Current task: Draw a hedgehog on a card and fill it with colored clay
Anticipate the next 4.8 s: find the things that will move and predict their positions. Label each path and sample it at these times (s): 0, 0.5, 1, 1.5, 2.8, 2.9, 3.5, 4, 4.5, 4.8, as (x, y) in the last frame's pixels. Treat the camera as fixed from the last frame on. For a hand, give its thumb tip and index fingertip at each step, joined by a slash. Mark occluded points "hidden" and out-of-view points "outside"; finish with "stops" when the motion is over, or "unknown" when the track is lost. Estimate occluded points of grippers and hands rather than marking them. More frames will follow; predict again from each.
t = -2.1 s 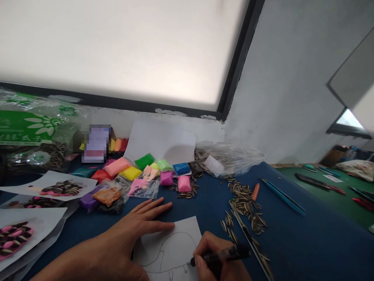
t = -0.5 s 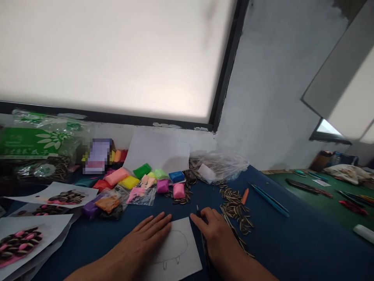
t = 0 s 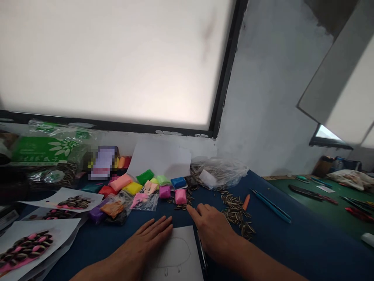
white card with hedgehog outline: (172, 255) (169, 245) stops
clear bag of pink clay: (144, 201) (144, 201) (144, 201) (144, 201) (144, 201) (144, 201) (147, 200) (149, 199) (151, 202) (150, 196)
left hand: outside/(180, 226) (158, 214)/(156, 223) (159, 216)/(158, 227) (157, 198)/(163, 195) (161, 199)/(170, 194) (161, 199)/(169, 195) (157, 205)/(158, 210) (146, 202)/(149, 194) (140, 204)/(148, 194) (149, 196)/(148, 196)
right hand: (203, 229)/(186, 207) (197, 211)/(191, 212) (199, 211)/(198, 214) (181, 224)/(179, 230) (187, 227)/(183, 228) (187, 231)/(183, 231) (185, 229)/(179, 231) (186, 231)/(180, 229) stops

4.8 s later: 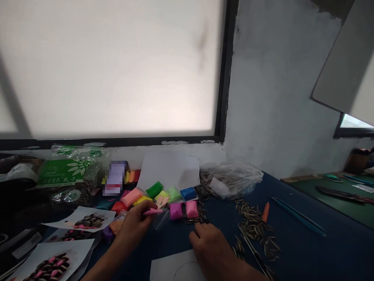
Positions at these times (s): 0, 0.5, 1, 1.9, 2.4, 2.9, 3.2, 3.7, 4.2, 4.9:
clear bag of pink clay: (157, 215) (168, 225) (171, 228) (153, 212) stops
clear bag of orange clay: (117, 225) (117, 225) (117, 225) (120, 221) (140, 233) (173, 254) (169, 246) (168, 242) (167, 235) (140, 230)
left hand: (158, 211)/(158, 211) (168, 209)/(168, 207) (171, 212)/(171, 218) (128, 217)/(141, 202) (155, 220)/(159, 212) unknown
right hand: (202, 247)/(194, 248) (198, 242)/(193, 246) (189, 232)/(190, 242) (188, 252)/(183, 256) (188, 247)/(184, 254) (186, 229)/(186, 244) (187, 238)/(183, 247) (183, 246)/(186, 249) (184, 236)/(183, 240) (186, 249)/(183, 246)

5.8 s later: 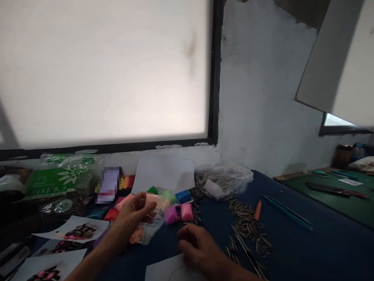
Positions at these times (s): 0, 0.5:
clear bag of peach clay: (152, 211) (154, 248)
left hand: (159, 198)/(154, 203) (169, 228)/(162, 236)
right hand: (179, 245)/(176, 239) (176, 242)/(176, 249)

